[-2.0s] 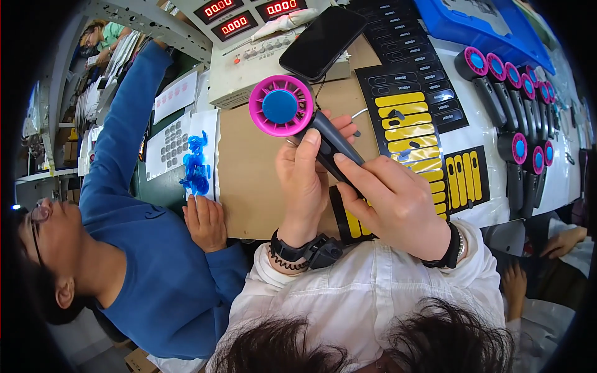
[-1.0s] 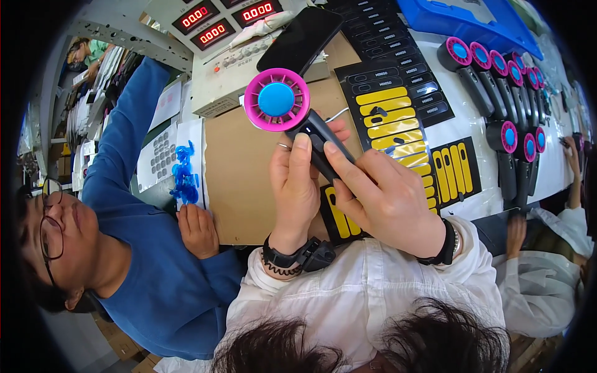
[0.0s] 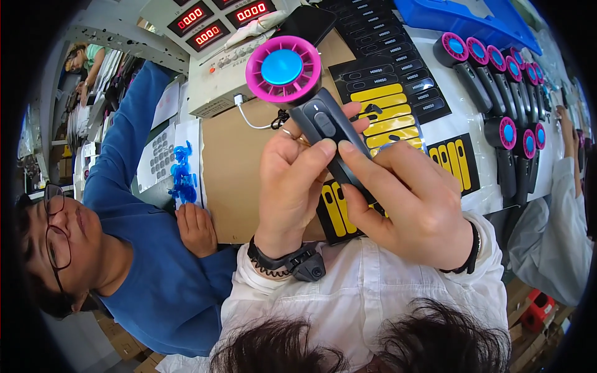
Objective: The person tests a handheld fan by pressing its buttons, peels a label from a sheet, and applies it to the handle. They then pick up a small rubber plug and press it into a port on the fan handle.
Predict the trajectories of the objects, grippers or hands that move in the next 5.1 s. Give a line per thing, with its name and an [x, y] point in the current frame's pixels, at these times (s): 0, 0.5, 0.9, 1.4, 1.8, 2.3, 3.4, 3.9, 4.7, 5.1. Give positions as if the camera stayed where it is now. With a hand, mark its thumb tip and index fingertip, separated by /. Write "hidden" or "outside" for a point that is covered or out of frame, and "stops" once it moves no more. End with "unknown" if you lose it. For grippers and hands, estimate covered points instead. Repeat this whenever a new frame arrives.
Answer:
gray handheld fan with pink head: [312, 106] [320, 101] [317, 104] [308, 116] [303, 123] [311, 118] [329, 121] [331, 123] [342, 139] [347, 139]
black MINISO label strip: [340, 149] [349, 156] [340, 161] [341, 172] [335, 173] [337, 171] [332, 180] [335, 182] [357, 191] [357, 189]
small dark oval button cap: [325, 124] [334, 129] [326, 129] [324, 144] [319, 148] [324, 142] [325, 150] [327, 151] [349, 162] [352, 162]
left hand: [331, 142]/[331, 102] [337, 147]/[349, 99] [340, 137]/[350, 100] [338, 148]/[332, 98] [334, 154]/[321, 104] [340, 163]/[334, 104] [344, 170]/[358, 118] [353, 160]/[363, 116] [359, 172]/[357, 127] [360, 173]/[363, 127]
right hand: [361, 186]/[348, 148] [362, 189]/[367, 180] [352, 207]/[353, 197] [349, 216]/[353, 204] [348, 215]/[350, 201] [348, 226]/[349, 207] [338, 255]/[332, 247] [342, 254]/[335, 247] [358, 240]/[392, 218] [357, 239]/[390, 210]

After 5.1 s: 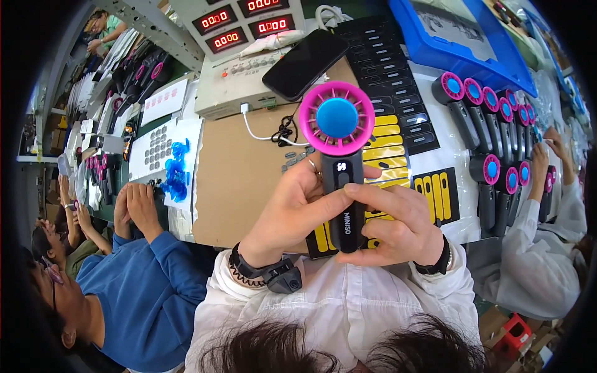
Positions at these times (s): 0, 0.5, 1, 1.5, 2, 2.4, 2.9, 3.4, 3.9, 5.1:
gray handheld fan with pink head: [341, 160] [345, 160] [348, 162] [348, 164] [359, 161] [363, 161] [361, 159] [361, 159] [371, 153] [357, 143]
black MINISO label strip: [345, 206] [349, 205] [351, 206] [351, 206] [361, 202] [364, 201] [363, 199] [363, 197] [380, 196] [350, 208]
small dark oval button cap: [343, 181] [347, 178] [351, 180] [356, 178] [361, 175] [365, 175] [364, 173] [363, 172] [377, 168] [349, 164]
right hand: [339, 252]/[373, 227] [346, 247]/[375, 227] [346, 244]/[372, 223] [342, 246]/[368, 221] [347, 241]/[375, 217] [352, 236]/[379, 212] [353, 235]/[379, 213] [353, 234]/[378, 210] [367, 247]/[402, 215] [337, 267]/[365, 261]

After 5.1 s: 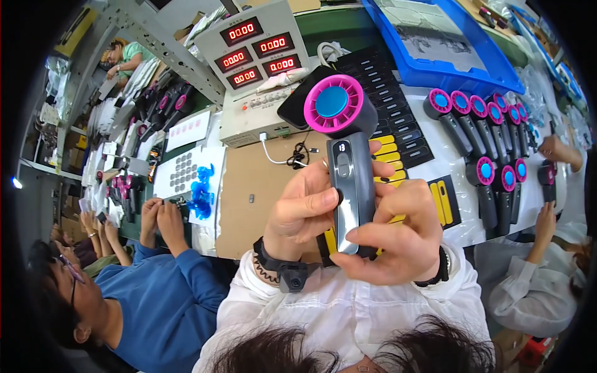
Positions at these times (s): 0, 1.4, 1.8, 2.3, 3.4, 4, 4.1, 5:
gray handheld fan with pink head: [347, 149] [342, 159] [336, 158] [334, 160] [333, 160] [335, 153] stops
black MINISO label strip: [346, 197] [338, 212] [332, 208] [331, 210] [332, 208] [335, 195] [336, 194] [341, 194]
small dark oval button cap: [343, 165] [336, 185] [328, 177] [328, 181] [329, 181] [332, 169] [333, 168] [337, 171]
left hand: [338, 193]/[372, 147] [324, 209]/[373, 156] [329, 187]/[365, 159] [329, 193]/[361, 157] [335, 189]/[357, 153] [327, 174]/[359, 149] [314, 166]/[357, 140] [335, 190]/[349, 145]
right hand: [340, 248]/[358, 234] [330, 265]/[347, 256] [325, 255]/[340, 247] [322, 258]/[337, 248] unknown

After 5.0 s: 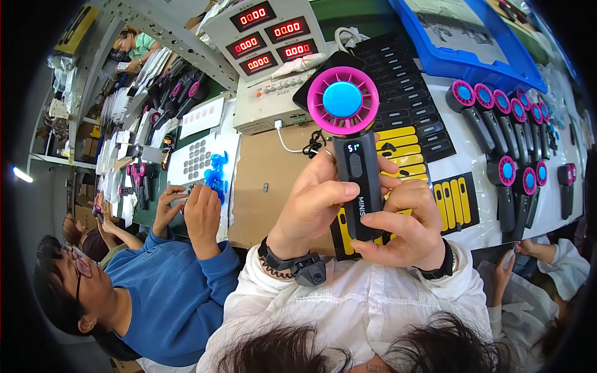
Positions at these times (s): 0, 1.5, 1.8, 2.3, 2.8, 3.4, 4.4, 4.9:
gray handheld fan with pink head: [353, 145] [355, 148] [356, 142] [363, 151] [370, 158] [352, 145] [343, 147] [350, 148]
black MINISO label strip: [359, 190] [362, 191] [363, 182] [368, 173] [402, 161] [415, 149] [423, 173] [416, 178]
small dark oval button cap: [355, 165] [358, 168] [359, 157] [366, 160] [375, 155] [386, 148] [374, 164] [380, 167]
left hand: [354, 186]/[369, 137] [364, 179]/[368, 141] [363, 167]/[367, 141] [341, 148]/[371, 156] [353, 150]/[382, 163] [374, 161]/[367, 142] [369, 168]/[356, 146] [374, 171]/[361, 149]
right hand: [359, 236]/[371, 220] [358, 233]/[375, 209] [365, 225]/[376, 198] [371, 204]/[373, 196] [421, 169]/[424, 167] [455, 149]/[445, 146] [438, 188]/[439, 181] [428, 201]/[423, 187]

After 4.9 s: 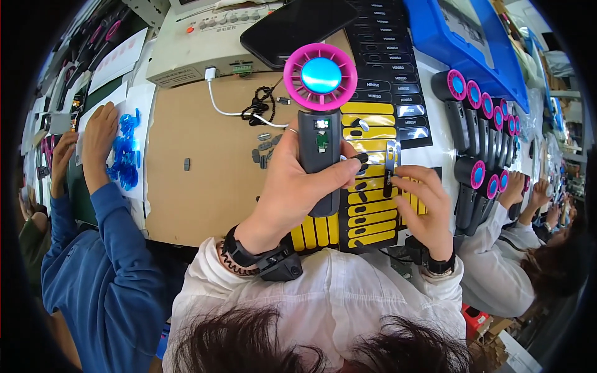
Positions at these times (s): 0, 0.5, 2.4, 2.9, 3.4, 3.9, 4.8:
gray handheld fan with pink head: [320, 123] [321, 126] [331, 140] [346, 140] [363, 150] [377, 159] [353, 147]
small dark oval button cap: [361, 159] [361, 167] [369, 165] [368, 183] [372, 192] [376, 209] [369, 184]
left hand: [354, 165]/[335, 127] [354, 171]/[341, 131] [348, 166]/[358, 150] [349, 204]/[358, 143] [347, 216]/[362, 144] [350, 225]/[372, 161] [357, 206]/[353, 150]
right hand: [400, 198]/[398, 182] [371, 173]/[366, 154] [378, 168]/[377, 157] [375, 184]/[379, 170] [370, 199]/[380, 177] [371, 213]/[383, 188] [376, 181]/[378, 174]

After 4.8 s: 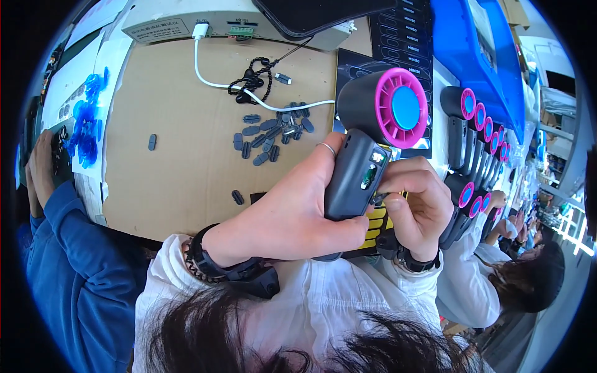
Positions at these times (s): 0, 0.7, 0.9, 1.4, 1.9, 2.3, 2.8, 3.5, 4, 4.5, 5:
gray handheld fan with pink head: [368, 154] [346, 133] [329, 139] [262, 147] [221, 120] [213, 114] [198, 111] [228, 114] [289, 131] [270, 129] [268, 131]
small dark oval button cap: [379, 199] [366, 194] [350, 213] [301, 214] [273, 179] [267, 169] [255, 159] [273, 167] [286, 171] [297, 174] [308, 176]
small black USB adapter with metal tip: [283, 79] [283, 79] [283, 79] [283, 79] [283, 79] [283, 79] [285, 78] [296, 83] [377, 106] [358, 184] [352, 195]
left hand: [365, 224]/[364, 155] [365, 202]/[356, 134] [351, 212]/[344, 140] [295, 211]/[290, 141] [267, 179]/[254, 118] [260, 166]/[241, 107] [244, 155]/[225, 101] [264, 164]/[244, 126] [297, 176]/[278, 129] [286, 169]/[269, 128] [297, 179]/[277, 135]
right hand: [387, 197]/[387, 188] [374, 201]/[382, 193] [357, 219]/[368, 211] [315, 225]/[319, 212] [397, 168]/[395, 150] [360, 130]/[355, 115] [292, 86]/[293, 76] [291, 88]/[298, 75] [378, 117]/[380, 104] [360, 186]/[368, 165] [350, 201]/[371, 183]

